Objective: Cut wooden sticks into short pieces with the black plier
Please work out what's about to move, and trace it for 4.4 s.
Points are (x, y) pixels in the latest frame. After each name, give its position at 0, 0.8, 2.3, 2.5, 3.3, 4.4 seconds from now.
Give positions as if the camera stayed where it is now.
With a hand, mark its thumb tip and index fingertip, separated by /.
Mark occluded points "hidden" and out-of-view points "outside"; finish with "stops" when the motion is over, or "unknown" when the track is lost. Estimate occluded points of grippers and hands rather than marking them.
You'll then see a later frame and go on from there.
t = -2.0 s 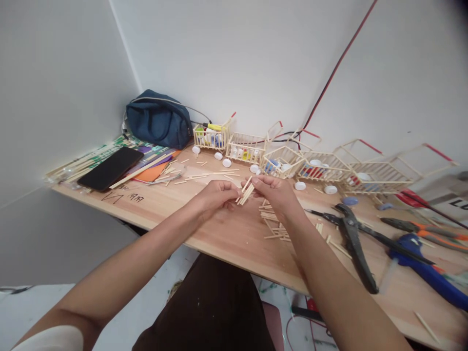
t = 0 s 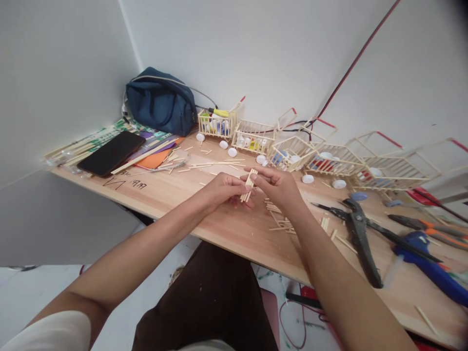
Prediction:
bundle of short wooden sticks: (249, 186) (250, 186) (261, 176) (255, 181) stops
left hand: (259, 189)/(255, 198) (258, 187)/(253, 199) (189, 168)/(193, 171) (197, 166)/(201, 166) (252, 181)/(248, 186) (260, 190)/(255, 197)
right hand: (250, 176)/(244, 169) (251, 173)/(246, 171) (267, 163)/(264, 163) (259, 168)/(257, 169) (258, 170)/(255, 170) (254, 172)/(249, 169)

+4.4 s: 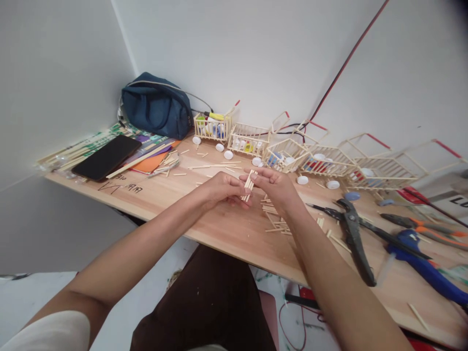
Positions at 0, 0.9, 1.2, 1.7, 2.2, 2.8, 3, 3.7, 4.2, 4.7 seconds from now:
left hand: (255, 193)/(251, 199) (253, 191)/(248, 200) (215, 172)/(213, 176) (203, 164)/(207, 165) (204, 171)/(208, 171) (232, 174)/(234, 174) (246, 187)/(246, 186) (251, 188)/(251, 192) (257, 185)/(253, 192) (258, 191)/(252, 199)
right hand: (249, 175)/(244, 171) (250, 174)/(247, 173) (259, 168)/(255, 166) (260, 167)/(258, 166) (260, 168)/(257, 167) (260, 166)/(256, 166) (259, 167)/(256, 165) (257, 168)/(253, 166) (257, 169)/(253, 169) (253, 172)/(250, 173)

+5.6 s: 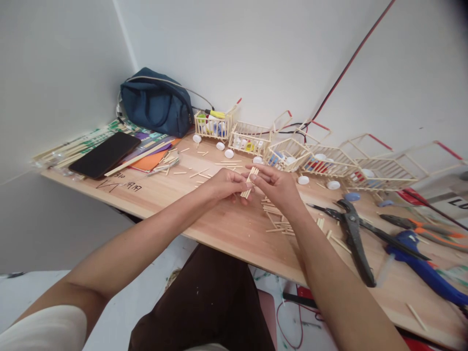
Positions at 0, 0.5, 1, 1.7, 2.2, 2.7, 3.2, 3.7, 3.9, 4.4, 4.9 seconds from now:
bundle of short wooden sticks: (249, 182) (250, 186) (252, 186) (252, 182) (251, 184) (252, 183) (252, 179) (258, 181) (265, 191) (392, 196) hidden
left hand: (258, 187)/(251, 196) (255, 190)/(253, 199) (259, 182)/(255, 197) (257, 192)/(255, 196) (259, 195)/(256, 200) (258, 192)/(251, 199) (255, 184)/(247, 194) (259, 188)/(249, 198) (263, 196)/(247, 207) (263, 200)/(250, 209) (262, 201)/(245, 210)
right hand: (249, 176)/(244, 165) (250, 175)/(247, 172) (255, 174)/(251, 173) (272, 157)/(246, 168) (264, 167)/(249, 170) (255, 172)/(258, 178) (260, 171)/(260, 176) (267, 174)/(266, 180) (274, 187)/(272, 193) (414, 193)/(405, 203) unknown

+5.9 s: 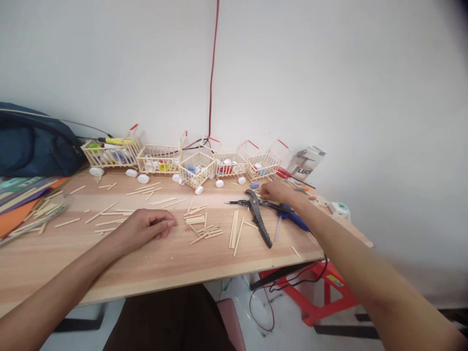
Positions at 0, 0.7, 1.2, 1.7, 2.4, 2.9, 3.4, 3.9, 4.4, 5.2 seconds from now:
small bunch of wooden sticks: hidden (271, 181) (202, 198) (158, 206) (163, 210) (159, 201) (173, 199) (178, 198) stops
left hand: (176, 223)/(167, 236) (176, 224)/(167, 237) (174, 201)/(181, 196) (161, 197)/(164, 203) (166, 204)/(172, 204) (162, 196)/(160, 202) (165, 198)/(164, 199) (171, 203)/(174, 204) (174, 205)/(175, 213) (173, 209)/(170, 219)
right hand: (265, 197)/(265, 198) (279, 192)/(280, 193) (202, 209)/(209, 208) (158, 211)/(166, 215) (162, 210)/(167, 215) (161, 212)/(166, 214) (180, 196)/(185, 200) (182, 193)/(186, 199) stops

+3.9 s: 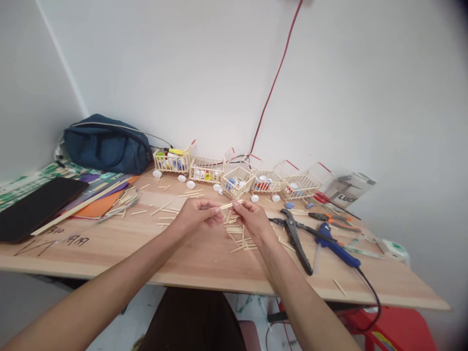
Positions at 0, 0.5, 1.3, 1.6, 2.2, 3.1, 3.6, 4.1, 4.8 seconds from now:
small bunch of wooden sticks: (227, 206) (229, 206) (230, 208) (230, 208) (255, 189) (252, 196) (253, 196) (265, 187) (248, 189)
miniature wooden shopping cart: (237, 183) (237, 183) (237, 183) (237, 183) (237, 183) (240, 182) (239, 180) (238, 172) (228, 164)
left hand: (225, 209)/(221, 211) (227, 212)/(223, 218) (223, 215)/(219, 224) (223, 216)/(218, 226) (220, 211)/(220, 214) (234, 191)/(238, 181) (233, 188)/(233, 186) (230, 180)/(227, 177) (216, 173)/(215, 174)
right hand: (232, 202)/(231, 207) (236, 200)/(235, 205) (237, 202)/(235, 207) (237, 201)/(236, 207) (261, 182)/(259, 190) (260, 189)/(257, 196) (259, 189)/(258, 197) (275, 183)/(267, 188) (257, 182)/(252, 190)

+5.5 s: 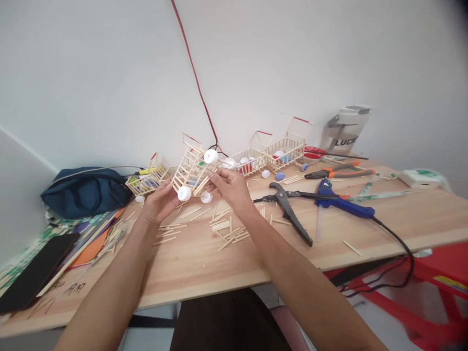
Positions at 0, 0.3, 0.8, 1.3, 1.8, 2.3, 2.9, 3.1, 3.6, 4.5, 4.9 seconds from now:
small bunch of wooden sticks: (204, 182) (205, 183) (205, 186) (207, 185) (208, 186) (208, 189) (224, 187) (231, 180) (245, 177) (244, 181) (239, 190)
miniature wooden shopping cart: (192, 170) (195, 171) (197, 173) (200, 173) (202, 173) (199, 175) (202, 175) (204, 177) (212, 179) stops
left hand: (174, 185)/(183, 179) (177, 186)/(185, 180) (179, 187)/(188, 180) (183, 188)/(190, 183) (184, 188)/(190, 183) (182, 190)/(190, 183) (186, 189)/(190, 189) (190, 191)/(193, 193) (203, 193)/(202, 192) (204, 195)/(210, 182) (190, 193)/(197, 181)
right hand: (207, 171)/(210, 182) (207, 172)/(209, 184) (205, 173)/(211, 186) (208, 174)/(212, 186) (209, 173)/(213, 185) (209, 176)/(213, 188) (227, 176)/(228, 186) (236, 171)/(236, 180) (251, 168)/(250, 176) (248, 174)/(249, 176) (244, 180)/(242, 186)

